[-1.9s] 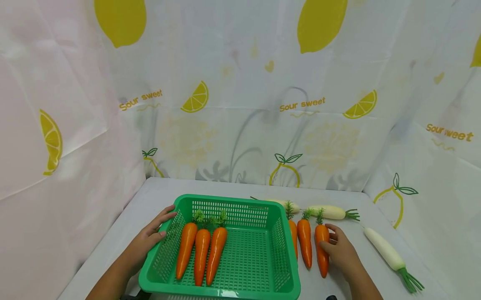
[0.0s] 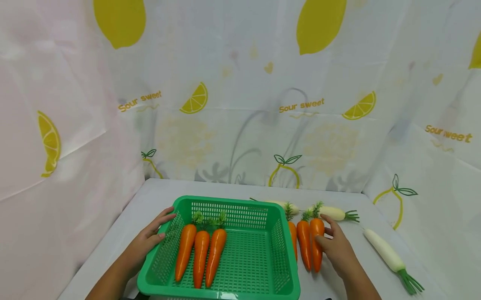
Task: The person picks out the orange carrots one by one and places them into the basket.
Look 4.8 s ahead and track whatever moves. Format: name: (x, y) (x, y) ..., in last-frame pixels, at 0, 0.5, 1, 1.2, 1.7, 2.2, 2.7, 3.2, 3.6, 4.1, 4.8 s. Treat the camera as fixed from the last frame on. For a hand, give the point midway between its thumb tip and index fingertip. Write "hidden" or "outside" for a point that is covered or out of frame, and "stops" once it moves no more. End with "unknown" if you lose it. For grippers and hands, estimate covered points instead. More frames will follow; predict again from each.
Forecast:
orange carrot: (316, 242) (311, 236) (302, 227) (299, 223) (290, 219) (277, 217) (267, 218) (253, 224) (246, 228) (240, 233) (233, 248)
right hand: (314, 227) (308, 222) (298, 212) (295, 208) (285, 204) (273, 201) (261, 203) (246, 208) (238, 212) (232, 219) (225, 234)

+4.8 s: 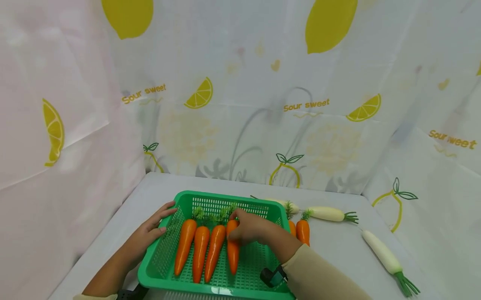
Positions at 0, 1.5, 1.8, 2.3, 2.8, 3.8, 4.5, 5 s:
right hand: (225, 231) (224, 236) (224, 236) (224, 237) (225, 229) (261, 221) (285, 217) (298, 219)

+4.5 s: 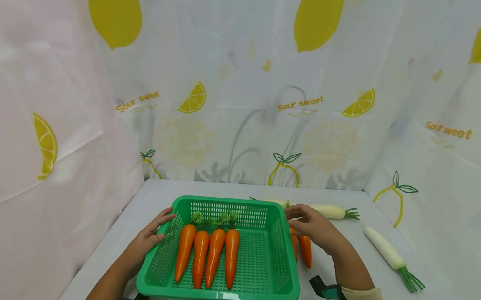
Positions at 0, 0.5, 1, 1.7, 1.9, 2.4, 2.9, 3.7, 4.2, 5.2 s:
orange carrot: (306, 247) (306, 247) (306, 247) (302, 241) (302, 242) (304, 242) (305, 241) (303, 239) (303, 235) (293, 227)
right hand: (284, 217) (297, 219) (299, 224) (297, 227) (297, 228) (300, 227) (302, 225) (301, 224) (301, 220) (292, 208)

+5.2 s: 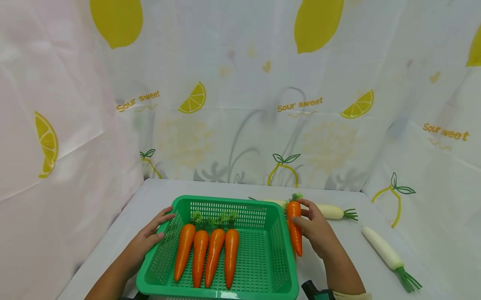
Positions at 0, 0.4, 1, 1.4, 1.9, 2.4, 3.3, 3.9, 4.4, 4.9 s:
orange carrot: (295, 225) (291, 222) (279, 219) (267, 218) (256, 223) (248, 228) (247, 247) (247, 250) stops
right hand: (291, 208) (286, 203) (272, 201) (260, 201) (248, 207) (240, 213) (237, 233) (237, 235) stops

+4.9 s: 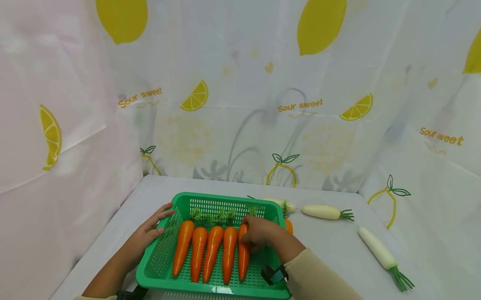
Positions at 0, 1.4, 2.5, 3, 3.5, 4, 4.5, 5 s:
right hand: (236, 235) (237, 225) (274, 204) (287, 213) (289, 219) (285, 222) (284, 222) (281, 223)

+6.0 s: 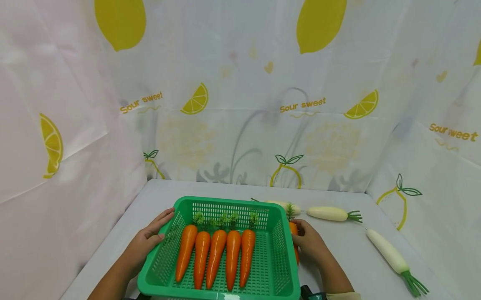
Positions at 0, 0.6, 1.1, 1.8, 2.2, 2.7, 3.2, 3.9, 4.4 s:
orange carrot: (295, 239) (297, 244) (297, 244) (297, 244) (298, 244) (299, 242) (300, 240) (304, 236) (300, 235)
right hand: (286, 228) (287, 227) (289, 226) (288, 227) (289, 226) (292, 223) (293, 221) (298, 217) (294, 215)

